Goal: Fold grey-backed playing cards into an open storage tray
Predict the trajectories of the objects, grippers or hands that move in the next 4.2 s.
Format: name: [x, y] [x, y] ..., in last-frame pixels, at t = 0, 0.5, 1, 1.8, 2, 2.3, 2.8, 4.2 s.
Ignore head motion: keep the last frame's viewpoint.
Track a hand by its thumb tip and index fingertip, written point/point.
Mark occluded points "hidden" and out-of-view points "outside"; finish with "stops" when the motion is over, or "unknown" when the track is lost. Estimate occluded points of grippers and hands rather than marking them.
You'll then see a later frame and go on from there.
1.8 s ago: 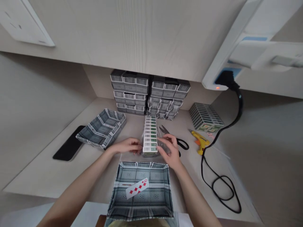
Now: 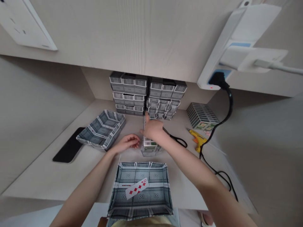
wrapped multipack of card decks: [150, 136] [145, 131] [190, 126] [190, 118] [190, 118] [189, 116] [189, 116] hidden
single green and white card deck box: [162, 142] [162, 143] [162, 143] [162, 143] [162, 143] [162, 143] [161, 142] [154, 138]
left hand: [138, 142]/[139, 142] [135, 136]/[135, 136] [136, 137]/[136, 137] [136, 136]/[136, 137] [136, 136]/[136, 137] [136, 136]/[137, 137] [141, 141]/[143, 136] [153, 146]/[153, 133]
right hand: [137, 129]/[148, 116] [143, 121]/[147, 110] [189, 115]/[193, 108] [187, 109]/[190, 107] [186, 105]/[188, 105] [189, 110]/[186, 110] [163, 136]/[160, 134] unknown

